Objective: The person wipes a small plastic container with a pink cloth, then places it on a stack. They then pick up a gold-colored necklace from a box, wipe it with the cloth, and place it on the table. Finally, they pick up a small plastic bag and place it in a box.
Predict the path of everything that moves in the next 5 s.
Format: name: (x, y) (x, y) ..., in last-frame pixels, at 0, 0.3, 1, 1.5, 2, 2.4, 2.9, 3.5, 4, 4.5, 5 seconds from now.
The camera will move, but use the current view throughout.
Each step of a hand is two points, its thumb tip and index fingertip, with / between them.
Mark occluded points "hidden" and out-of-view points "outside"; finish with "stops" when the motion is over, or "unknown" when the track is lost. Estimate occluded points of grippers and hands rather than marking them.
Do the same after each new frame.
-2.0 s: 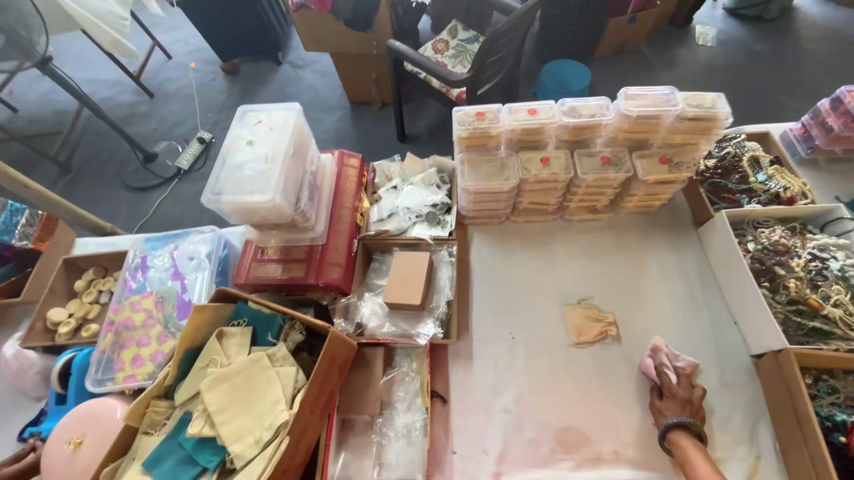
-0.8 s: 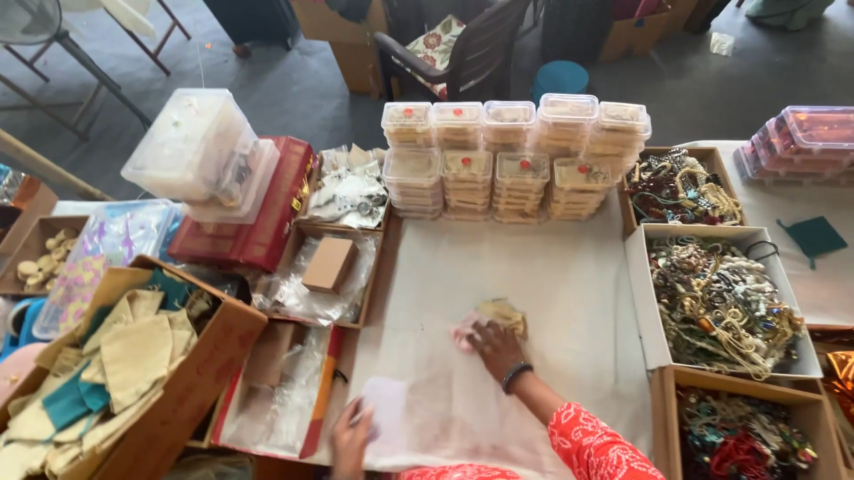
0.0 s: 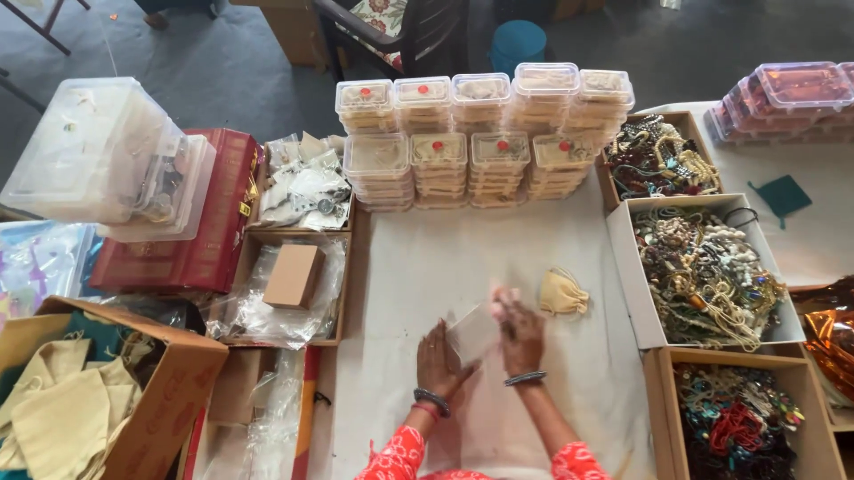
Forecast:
pink cloth: (502, 304) (457, 332) (516, 300) (480, 310) (453, 322) (498, 308) (515, 322) (497, 346) (492, 334) (519, 326) (468, 316)
small clear hinged plastic container: (472, 333) (476, 324) (476, 318) (472, 324) (478, 310) (476, 321) (483, 325) (487, 323) (473, 325) (461, 324) (455, 329)
left hand: (476, 360)/(437, 314) (459, 349)/(446, 319) (471, 333)/(457, 311) (464, 320)/(462, 316) (441, 315)/(466, 323) (452, 324)/(479, 335) (452, 326)/(473, 335) (455, 330)/(483, 328) (457, 324)/(460, 321) (440, 318)/(449, 316) (430, 324)/(451, 318)
right hand: (500, 315)/(499, 300) (458, 343)/(452, 330) (515, 300)/(517, 288) (484, 328)/(480, 306) (459, 352)/(455, 330) (488, 326)/(498, 309) (501, 331)/(512, 321) (490, 344)/(491, 339) (485, 351)/(498, 326) (533, 318)/(531, 310) (446, 337)/(444, 303)

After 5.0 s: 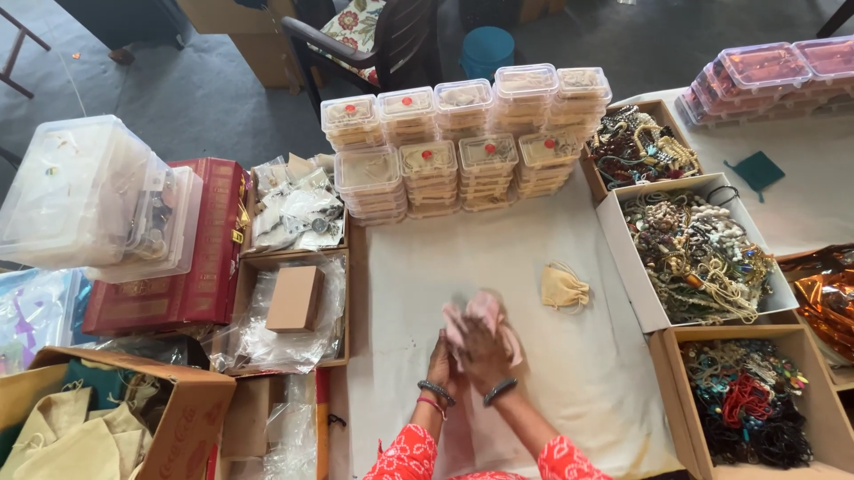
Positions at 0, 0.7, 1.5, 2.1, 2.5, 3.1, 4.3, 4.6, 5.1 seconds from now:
pink cloth: (480, 319) (518, 338) (479, 370) (489, 332) (485, 334) (520, 351) (574, 364) stops
small clear hinged plastic container: (467, 333) (477, 328) (481, 330) (478, 357) (483, 357) (491, 357) (488, 343) (490, 346) (485, 350)
left hand: (441, 330)/(462, 322) (442, 326)/(460, 322) (455, 328)/(451, 321) (482, 361)/(479, 345) (477, 363)/(475, 355) (485, 357)/(479, 339) (466, 338)/(468, 339) (475, 343)/(463, 328) (484, 346)/(463, 327)
right hand: (460, 342)/(455, 308) (515, 336)/(524, 317) (485, 377)/(491, 358) (489, 357)/(486, 340) (477, 363)/(479, 345) (517, 331)/(518, 330) (513, 369)/(515, 332) (505, 359)/(508, 336) (509, 347)/(513, 346)

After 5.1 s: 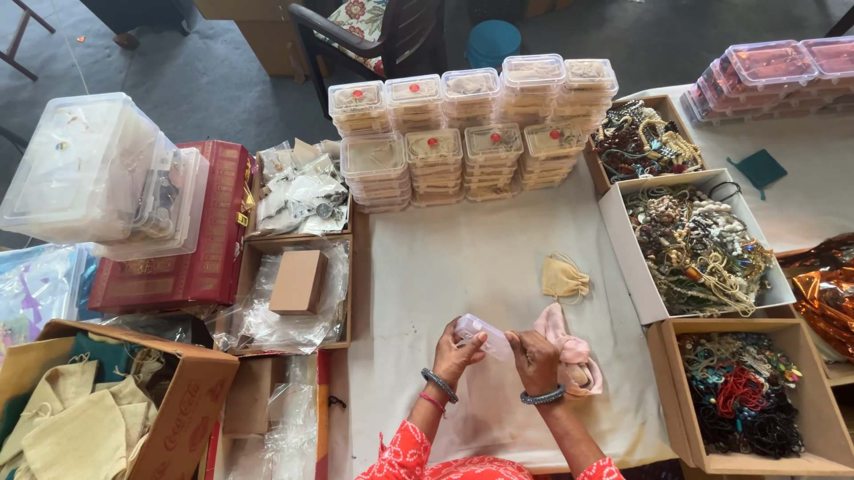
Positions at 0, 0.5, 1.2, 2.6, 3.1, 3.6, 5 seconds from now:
pink cloth: (571, 351) (571, 351) (571, 351) (474, 327) (487, 344) (462, 320) (486, 348)
small clear hinged plastic container: (483, 337) (467, 332) (472, 333) (463, 311) (451, 321) (462, 322) (467, 318)
left hand: (483, 333)/(462, 315) (486, 337)/(454, 318) (467, 330)/(475, 322) (455, 317)/(468, 310) (436, 312)/(446, 300) (433, 313)/(470, 308) (451, 315)/(458, 295)
right hand: (507, 335)/(511, 334) (478, 331)/(481, 320) (481, 313)/(485, 313) (474, 349)/(469, 331) (491, 338)/(481, 334) (462, 335)/(462, 316) (480, 347)/(481, 327)

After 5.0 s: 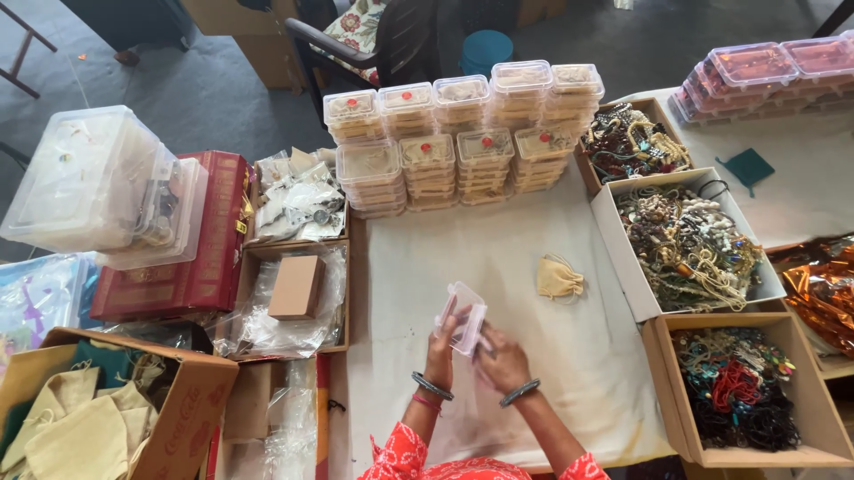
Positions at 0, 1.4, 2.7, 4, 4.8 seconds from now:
pink cloth: (482, 347) (475, 347) (516, 326) (483, 360) (479, 368)
left hand: (447, 315)/(454, 295) (463, 320)/(471, 313) (432, 316)/(450, 306) (451, 309)/(457, 296) (469, 322)/(474, 310)
right hand: (477, 347)/(477, 327) (479, 348)/(474, 336) (528, 314)/(527, 301) (481, 360)/(482, 346) (475, 339)/(475, 328)

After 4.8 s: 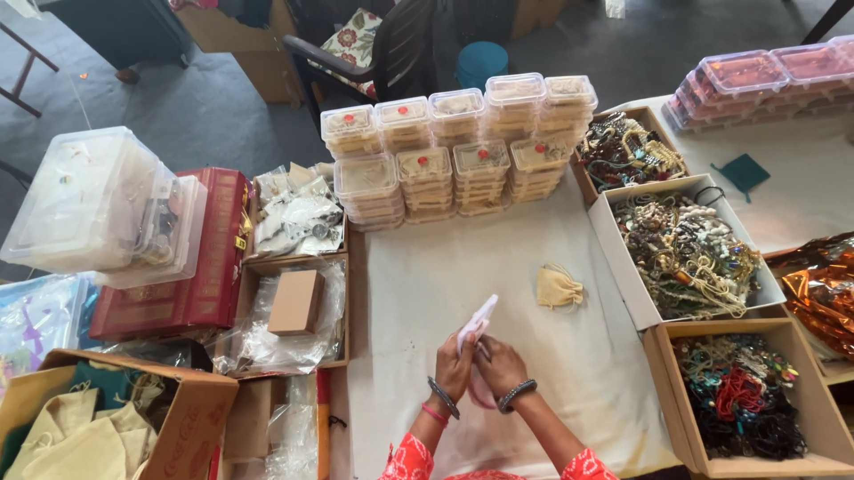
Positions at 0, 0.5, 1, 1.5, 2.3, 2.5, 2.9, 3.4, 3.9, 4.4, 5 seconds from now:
pink cloth: (479, 377) (518, 401) (622, 362) stops
small clear hinged plastic container: (476, 323) (458, 328) (490, 342) (509, 342) (489, 313) (483, 308) stops
small beige drawstring pouch: (558, 288) (558, 288) (558, 288) (558, 288) (558, 288) (558, 288) (558, 289) (520, 299) (478, 325) stops
left hand: (468, 331)/(474, 319) (445, 315)/(454, 309) (474, 319)/(481, 322) (431, 370)/(435, 361) (475, 376)/(459, 344) (475, 379)/(458, 346) (486, 370)/(460, 337) (486, 365)/(476, 339) (481, 361)/(474, 342) (493, 360)/(487, 333) (482, 363)/(487, 334)
right hand: (475, 347)/(475, 336) (515, 372)/(512, 362) (526, 358)/(524, 346) (510, 362)/(499, 361) (518, 328)/(520, 323) (559, 317)/(561, 311) (569, 293)/(583, 283) (534, 303)/(537, 290) (493, 325)/(494, 312) (500, 322)/(496, 308) (488, 311)/(487, 308)

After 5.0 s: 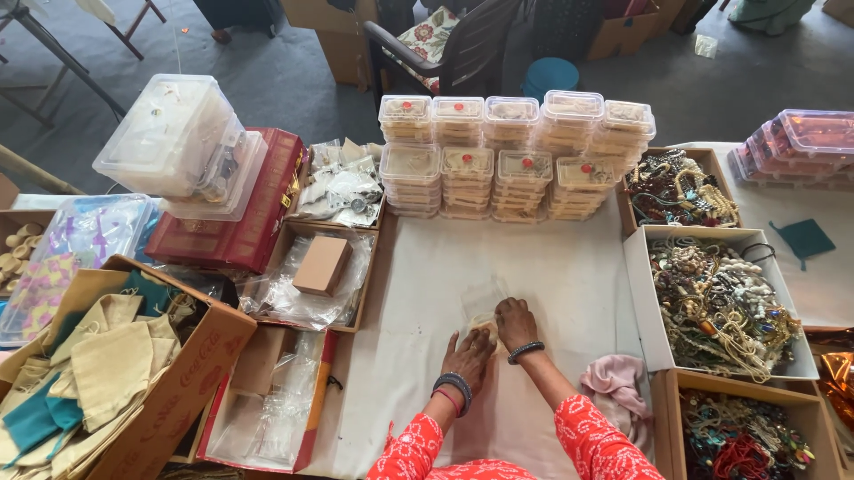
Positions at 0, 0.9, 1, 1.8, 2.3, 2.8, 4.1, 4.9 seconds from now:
small clear hinged plastic container: (486, 307) (486, 307) (486, 307) (486, 307) (486, 307) (486, 307) (502, 340) (504, 340)
small beige drawstring pouch: (486, 328) (487, 335) (492, 329) (500, 336) (488, 338) (493, 338) (501, 342) (502, 343)
left hand: (481, 365)/(492, 338) (480, 364)/(484, 338) (483, 364)/(484, 333) (487, 369)/(489, 337) (473, 364)/(471, 332) (486, 374)/(486, 339) (473, 333)/(470, 324) (484, 358)/(484, 325)
right hand: (498, 317)/(497, 314) (508, 340)/(495, 336) (510, 347)/(495, 340) (521, 353)/(523, 351) (494, 344)/(489, 335) (506, 349)/(502, 330) (527, 353)/(521, 334) (520, 353)/(520, 334)

